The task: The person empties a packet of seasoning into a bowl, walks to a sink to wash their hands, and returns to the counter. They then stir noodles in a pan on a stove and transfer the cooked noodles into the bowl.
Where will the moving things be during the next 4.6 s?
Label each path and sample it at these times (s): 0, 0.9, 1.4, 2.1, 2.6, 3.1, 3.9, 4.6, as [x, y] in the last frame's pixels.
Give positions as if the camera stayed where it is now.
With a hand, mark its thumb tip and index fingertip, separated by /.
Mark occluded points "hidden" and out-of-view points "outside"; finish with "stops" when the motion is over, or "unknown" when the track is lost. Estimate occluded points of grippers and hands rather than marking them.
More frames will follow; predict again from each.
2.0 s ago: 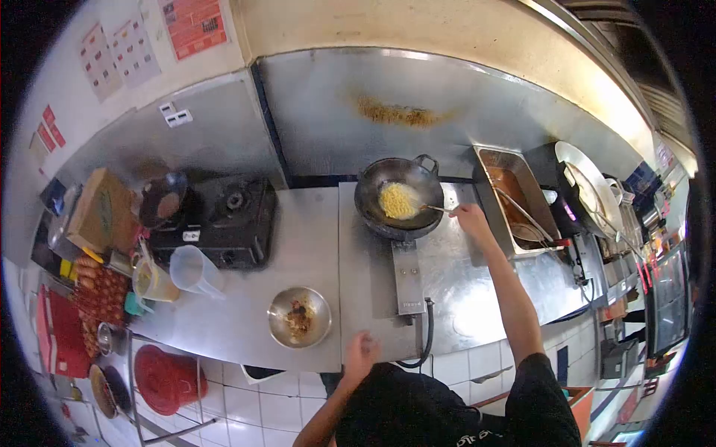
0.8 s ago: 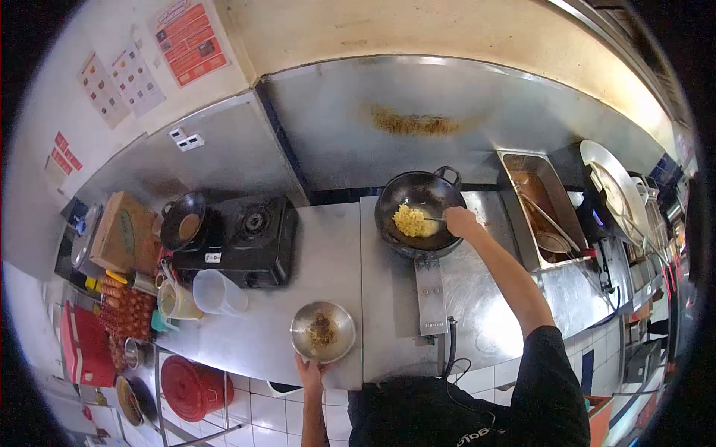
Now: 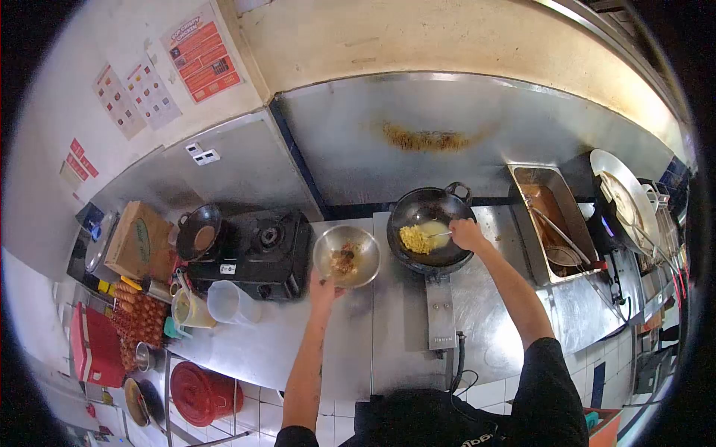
steel mixing bowl: [347, 257] [358, 237] [352, 242] [333, 282] [328, 319] [324, 348] [317, 358] [316, 369]
metal fork: [440, 234] [434, 235] [435, 230] [436, 231] [456, 223] [440, 233] [441, 230] [446, 220]
clump of yellow noodles: [415, 239] [410, 237] [410, 231] [414, 236] [442, 229] [426, 237] [417, 231] [429, 235]
left hand: [332, 272]/[322, 261] [342, 248]/[334, 239] [338, 255]/[330, 244] [319, 295]/[311, 286] [315, 338]/[305, 328] [314, 372]/[302, 360] [311, 381]/[298, 370] [313, 393]/[298, 381]
right hand: [453, 230]/[454, 227] [447, 232]/[445, 234] [448, 228]/[444, 233] [448, 228]/[447, 232] [467, 218]/[468, 218] [459, 223]/[460, 223] [453, 227]/[457, 226] [456, 216]/[458, 216]

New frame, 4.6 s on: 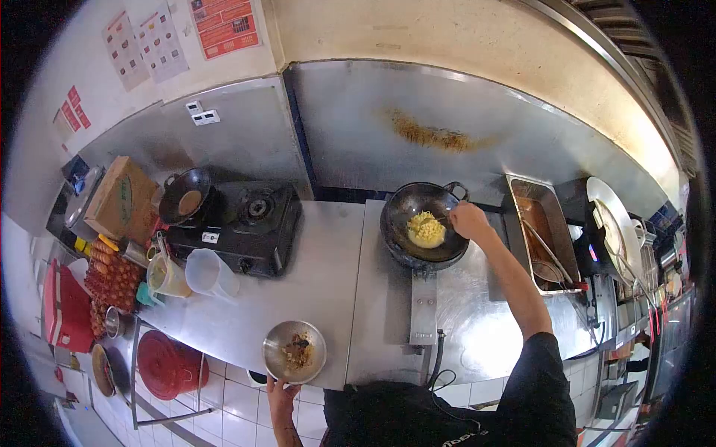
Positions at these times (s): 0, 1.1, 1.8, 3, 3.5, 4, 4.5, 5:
metal fork: [444, 217] [441, 227] [433, 222] [427, 222] [452, 223] [428, 229] [423, 227] [449, 205]
clump of yellow noodles: [425, 229] [426, 229] [420, 227] [412, 224] [426, 227] [408, 228] [402, 226] [425, 212]
right hand: [455, 214]/[456, 215] [448, 225]/[451, 223] [441, 222]/[443, 222] [435, 221]/[438, 229] [461, 218]/[464, 219] [436, 225]/[437, 228] [430, 227]/[436, 232] [456, 202]/[462, 212]

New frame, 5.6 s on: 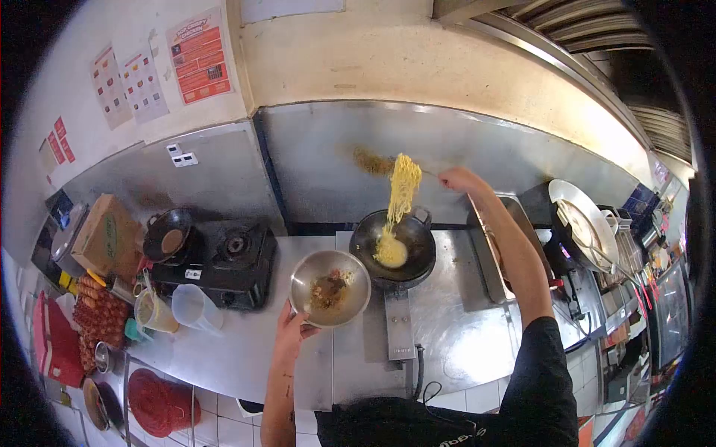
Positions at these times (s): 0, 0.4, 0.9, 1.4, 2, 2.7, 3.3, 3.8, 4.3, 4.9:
steel mixing bowl: [330, 288] [315, 326] [334, 336] [344, 330] stops
metal fork: [430, 173] [444, 129] [441, 152] [440, 168] [445, 166] [448, 169] [442, 176] [437, 182] [390, 250] [353, 332]
clump of yellow noodles: [403, 188] [417, 135] [414, 159] [415, 172] [420, 168] [418, 174] [403, 198] [409, 179] [362, 254] [341, 333]
left hand: [305, 313]/[296, 294] [297, 346]/[289, 331] [320, 352]/[311, 341] [301, 381]/[300, 372] outside outside/[303, 445] outside/[301, 443] outside outside/[296, 446] outside
right hand: [442, 183]/[446, 184] [454, 129]/[462, 142] [452, 151]/[459, 162] [448, 167]/[455, 177] [452, 165]/[457, 175] [452, 167]/[458, 178] [420, 181]/[427, 193] [447, 180]/[454, 192] [406, 248]/[411, 256] [369, 333]/[369, 332]

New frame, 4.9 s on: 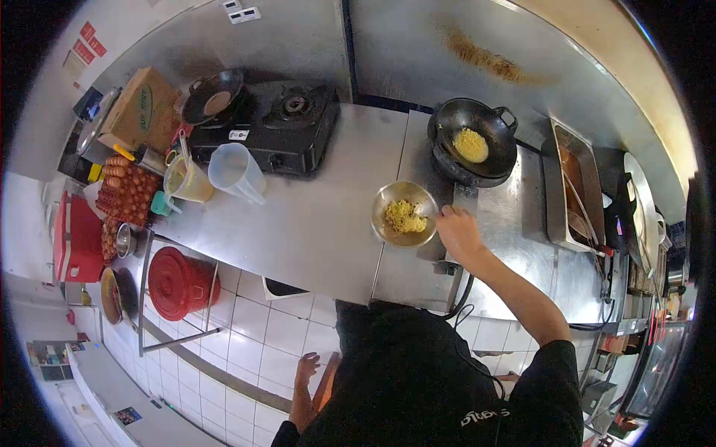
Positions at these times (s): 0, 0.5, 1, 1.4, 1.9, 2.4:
metal fork: [426, 217] [438, 217] [503, 135] [489, 149] hidden hidden
right hand: [444, 223]/[443, 222] [460, 216]/[460, 216] [522, 134]/[522, 131] [508, 144]/[505, 144] unknown

